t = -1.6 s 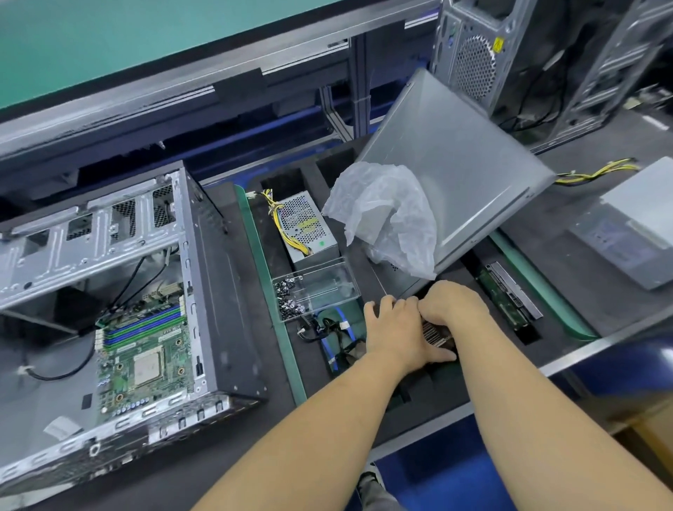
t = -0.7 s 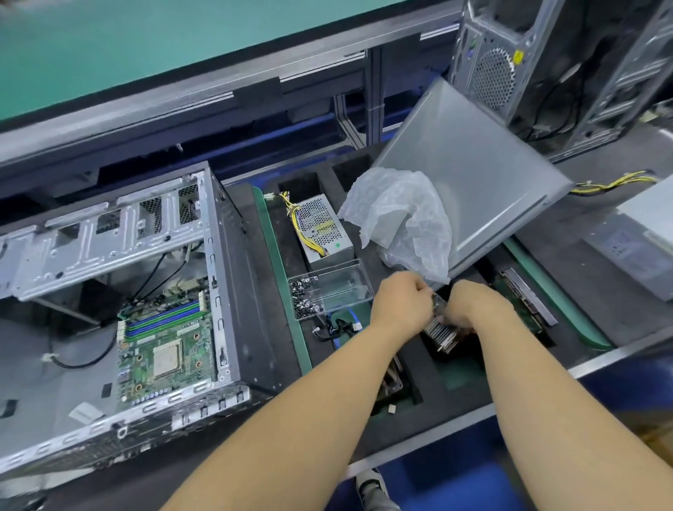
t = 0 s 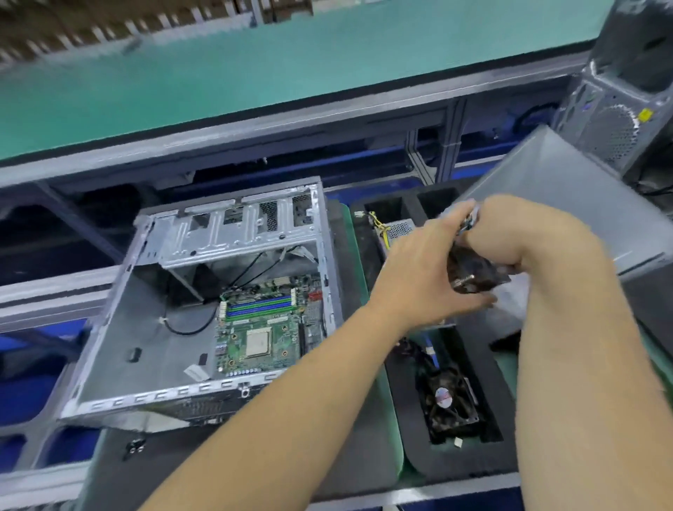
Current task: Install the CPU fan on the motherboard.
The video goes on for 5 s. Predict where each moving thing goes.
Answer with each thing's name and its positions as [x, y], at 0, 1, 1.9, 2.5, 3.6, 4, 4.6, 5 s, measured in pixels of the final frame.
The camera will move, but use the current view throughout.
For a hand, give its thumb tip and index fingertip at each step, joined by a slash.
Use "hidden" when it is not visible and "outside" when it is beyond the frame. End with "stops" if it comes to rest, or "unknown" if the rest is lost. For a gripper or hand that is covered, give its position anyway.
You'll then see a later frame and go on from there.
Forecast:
black CPU fan with heatsink and purple label: [473, 263] [282, 313] [274, 333] [276, 335] [281, 345] stops
left hand: [498, 300]/[470, 200] [225, 292]/[228, 296] [202, 310]/[215, 305] [205, 311]/[216, 306] [212, 306]/[213, 294] [208, 320]/[218, 320] [213, 315]/[210, 310] [180, 298]/[196, 290]
right hand: [468, 237]/[474, 254] [251, 352]/[274, 288] [241, 371]/[251, 307] [246, 373]/[251, 309] [209, 308]/[208, 305] [240, 306]/[231, 312] [220, 311]/[216, 312] [232, 318]/[238, 324]

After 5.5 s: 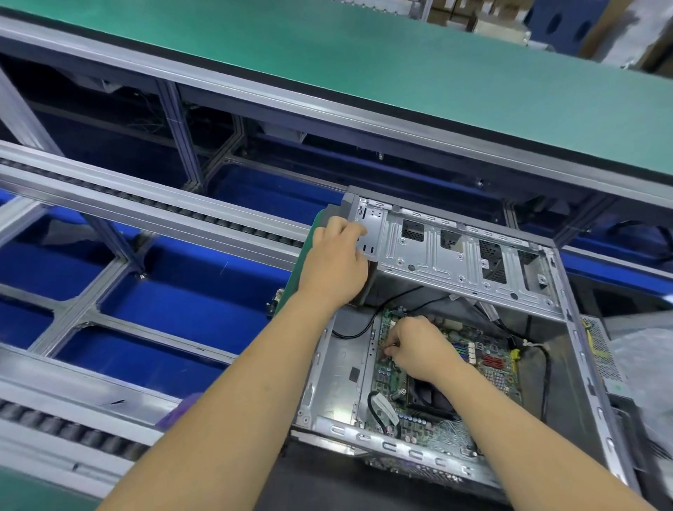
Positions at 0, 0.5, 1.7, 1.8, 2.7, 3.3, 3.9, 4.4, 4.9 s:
black CPU fan with heatsink and purple label: [429, 396] [429, 396] [429, 396] [429, 396] [438, 380] [433, 387] [425, 419] hidden hidden
left hand: [355, 252]/[364, 232] [356, 253]/[360, 238] [358, 251]/[359, 239] [358, 250]/[359, 240] [426, 303]/[419, 289] [437, 362]/[416, 352] [397, 333]/[392, 324] outside outside
right hand: [391, 348]/[393, 355] [390, 346]/[395, 353] [390, 348]/[394, 354] [389, 348]/[394, 355] [430, 387]/[442, 350] [429, 376]/[449, 367] [423, 356]/[428, 369] outside outside

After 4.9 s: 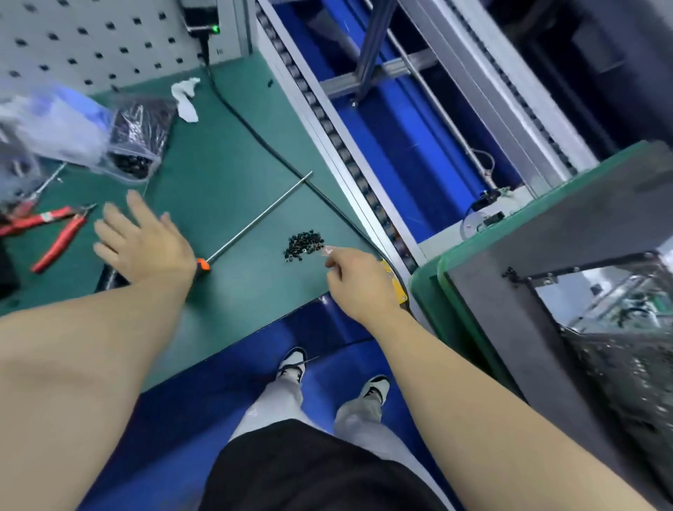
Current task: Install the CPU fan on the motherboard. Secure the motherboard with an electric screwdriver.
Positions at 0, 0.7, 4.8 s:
black corded electric screwdriver: [109, 278] hidden outside
left hand: [164, 222]/[132, 205] [153, 160]/[130, 154] outside
right hand: [337, 267]/[329, 265] [274, 249]/[265, 249] outside

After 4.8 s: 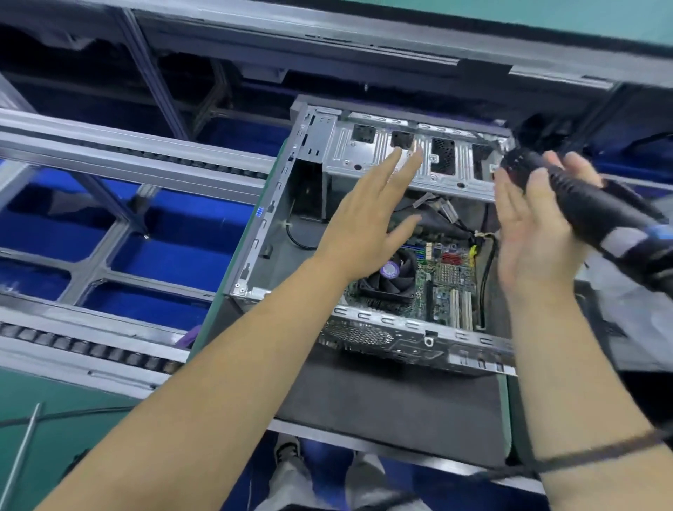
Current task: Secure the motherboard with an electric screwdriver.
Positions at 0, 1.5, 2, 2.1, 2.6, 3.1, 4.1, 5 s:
black corded electric screwdriver: [594, 216] [516, 79] [483, 87] [480, 84] [406, 84] [389, 98] [389, 89] [582, 59]
left hand: [418, 214]/[416, 152] [396, 274]/[342, 286] [399, 272]/[351, 280] [400, 272]/[351, 281] [403, 270]/[355, 282] [399, 273]/[354, 285] [399, 272]/[355, 286] [426, 289]/[394, 240]
right hand: [531, 179]/[552, 163] [464, 56]/[480, 84] [436, 67]/[455, 86] [432, 65]/[453, 83] [350, 92]/[372, 102] [338, 114]/[355, 137] [341, 104]/[355, 116] [521, 33]/[532, 77]

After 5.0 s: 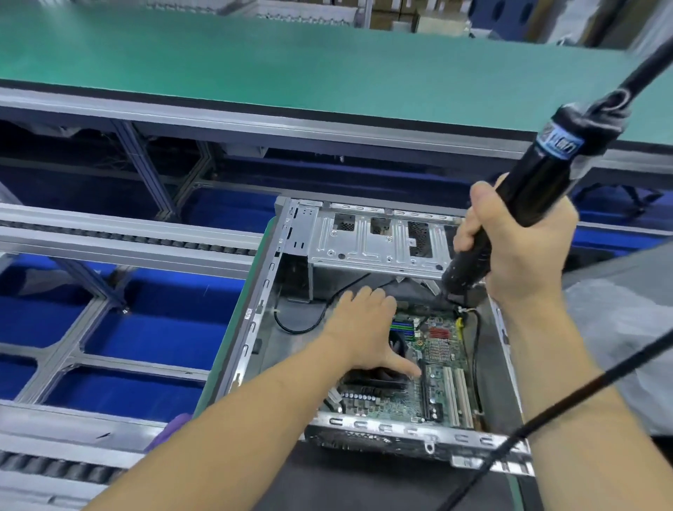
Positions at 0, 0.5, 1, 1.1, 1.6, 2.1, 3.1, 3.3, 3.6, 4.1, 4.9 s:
black corded electric screwdriver: [526, 198] [522, 215] [520, 215] [515, 222] [512, 222] [518, 219] [507, 218] [508, 222] [450, 230] [475, 222] [491, 230]
left hand: [418, 377]/[381, 322] [409, 395]/[395, 331] [410, 396]/[394, 334] stops
right hand: [472, 178]/[487, 205] [473, 200]/[480, 224] [473, 199]/[480, 224] [468, 206]/[476, 229] [466, 204]/[474, 228] [468, 204]/[477, 230] [454, 218]/[467, 240] [453, 225]/[464, 242] [404, 247]/[418, 255] [427, 229]/[440, 244] [443, 234]/[452, 244]

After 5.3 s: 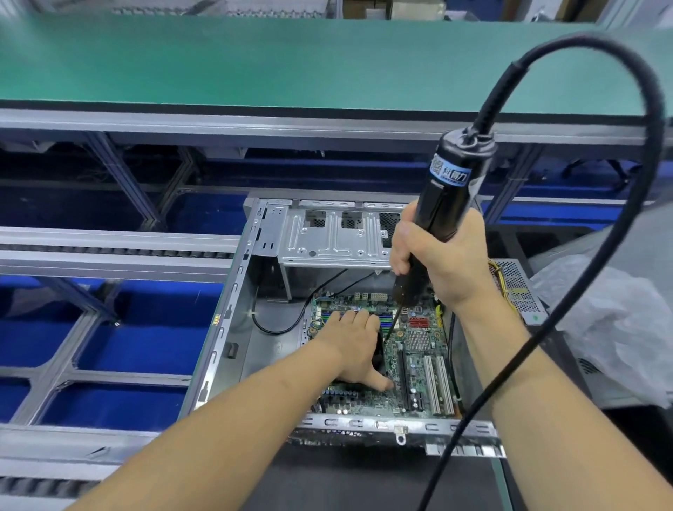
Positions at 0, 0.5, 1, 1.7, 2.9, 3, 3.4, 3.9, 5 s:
black corded electric screwdriver: [440, 213] [480, 214] [463, 233] [465, 240] [447, 266] [444, 264] [454, 272] [446, 266] [479, 213]
left hand: [392, 387]/[370, 333] [390, 391]/[374, 325] [380, 389]/[375, 325] [381, 387]/[374, 328] [384, 387]/[370, 322] [384, 388]/[368, 323] [384, 385]/[365, 327] [384, 389]/[368, 329] [382, 390]/[380, 317]
right hand: [392, 226]/[404, 244] [418, 213]/[433, 235] [405, 229]/[420, 251] [411, 242]/[428, 265] [391, 283]/[406, 294] [390, 282]/[405, 292] [397, 286]/[408, 295] [386, 287]/[402, 289] [427, 201]/[432, 235]

